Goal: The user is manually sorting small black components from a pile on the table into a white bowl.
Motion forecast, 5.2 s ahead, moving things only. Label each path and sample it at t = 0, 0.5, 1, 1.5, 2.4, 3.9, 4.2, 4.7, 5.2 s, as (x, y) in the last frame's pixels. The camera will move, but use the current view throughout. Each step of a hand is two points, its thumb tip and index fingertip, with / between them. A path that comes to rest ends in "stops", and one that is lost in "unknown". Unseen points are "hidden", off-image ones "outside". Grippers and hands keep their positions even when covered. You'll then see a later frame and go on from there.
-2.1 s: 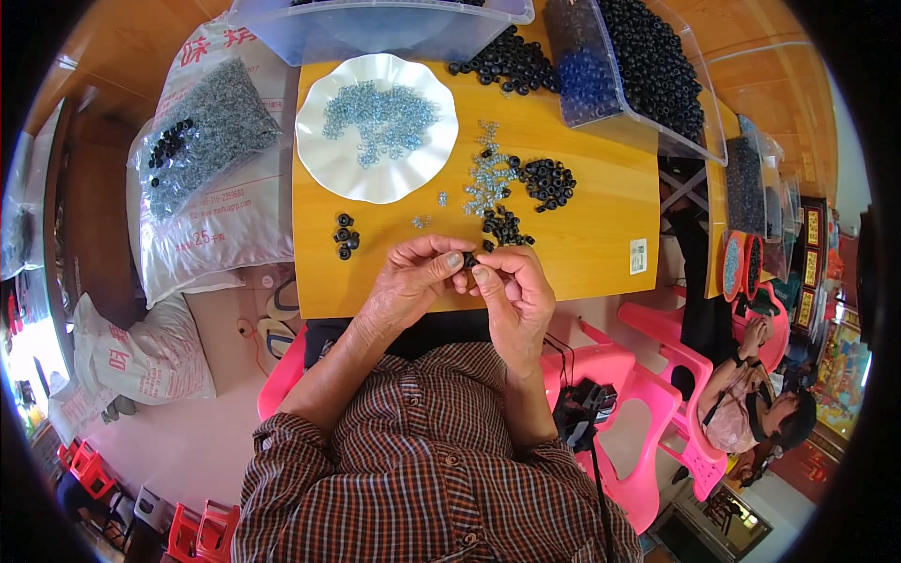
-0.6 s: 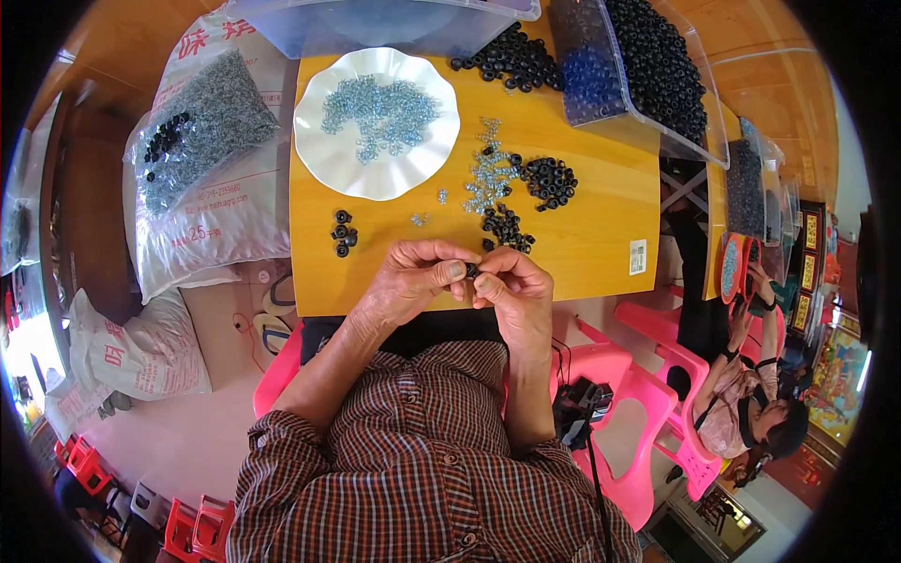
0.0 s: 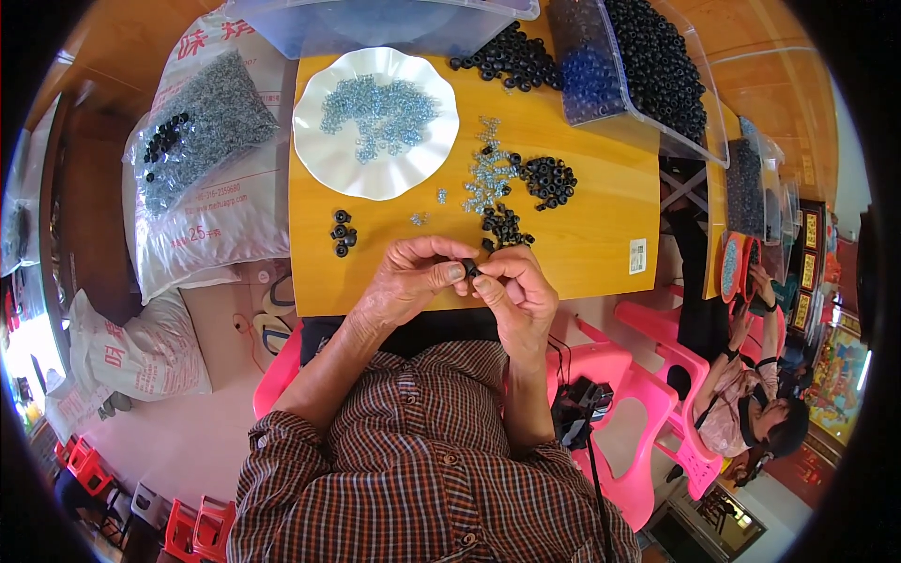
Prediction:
small black plastic wheel: (470, 267) (470, 280) (469, 284) (470, 283) (464, 267) (364, 245) stops
left hand: (457, 269)/(471, 253) (452, 281)/(467, 266) (452, 281)/(467, 271) (452, 281)/(469, 269) (448, 266)/(464, 250) (362, 258)/(360, 239) (360, 257)/(354, 238) (362, 256)/(357, 240) (380, 260)/(380, 243)
right hand: (479, 282)/(484, 273) (475, 290)/(487, 277) (474, 295)/(488, 284) (473, 291)/(485, 281) (481, 273)/(482, 265) (518, 267)/(522, 259) (548, 236)/(552, 226) (547, 220)/(550, 207) (545, 231)/(547, 215)

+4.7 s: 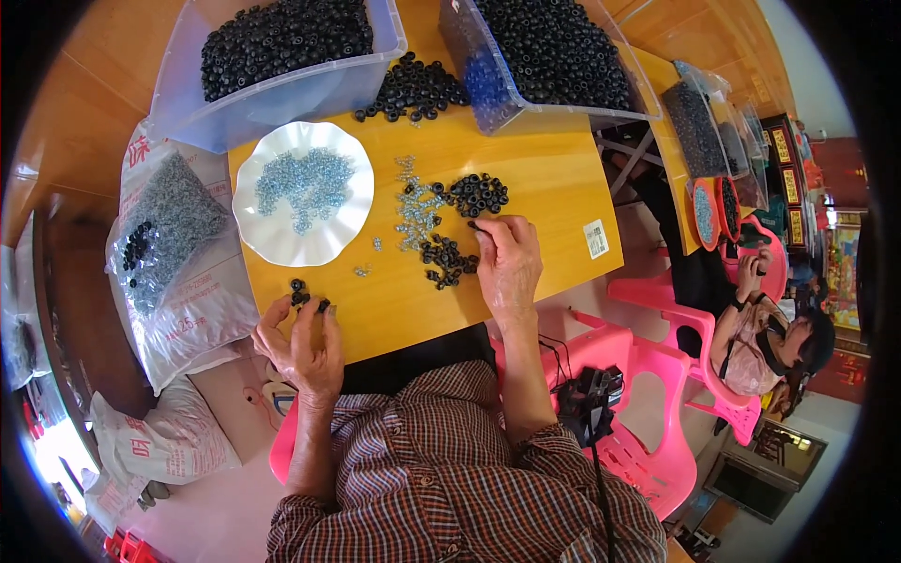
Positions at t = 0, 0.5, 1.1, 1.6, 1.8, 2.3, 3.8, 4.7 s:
small black plastic wheel: hidden (478, 240) (428, 294) (410, 301) (411, 301) (413, 302) (386, 301) (371, 309)
left hand: (326, 316)/(315, 303) (339, 316)/(332, 302) (405, 305)/(414, 285) (400, 309)/(399, 288) (402, 313)/(403, 292) (411, 315)/(407, 293) (374, 306)/(381, 288) (360, 313)/(369, 298)
right hand: (489, 235)/(487, 222) (491, 246)/(487, 230) (434, 304)/(432, 284) (420, 312)/(421, 295) (422, 308)/(425, 298) (427, 308)/(429, 298) (429, 303)/(431, 297) (395, 250)/(370, 233)

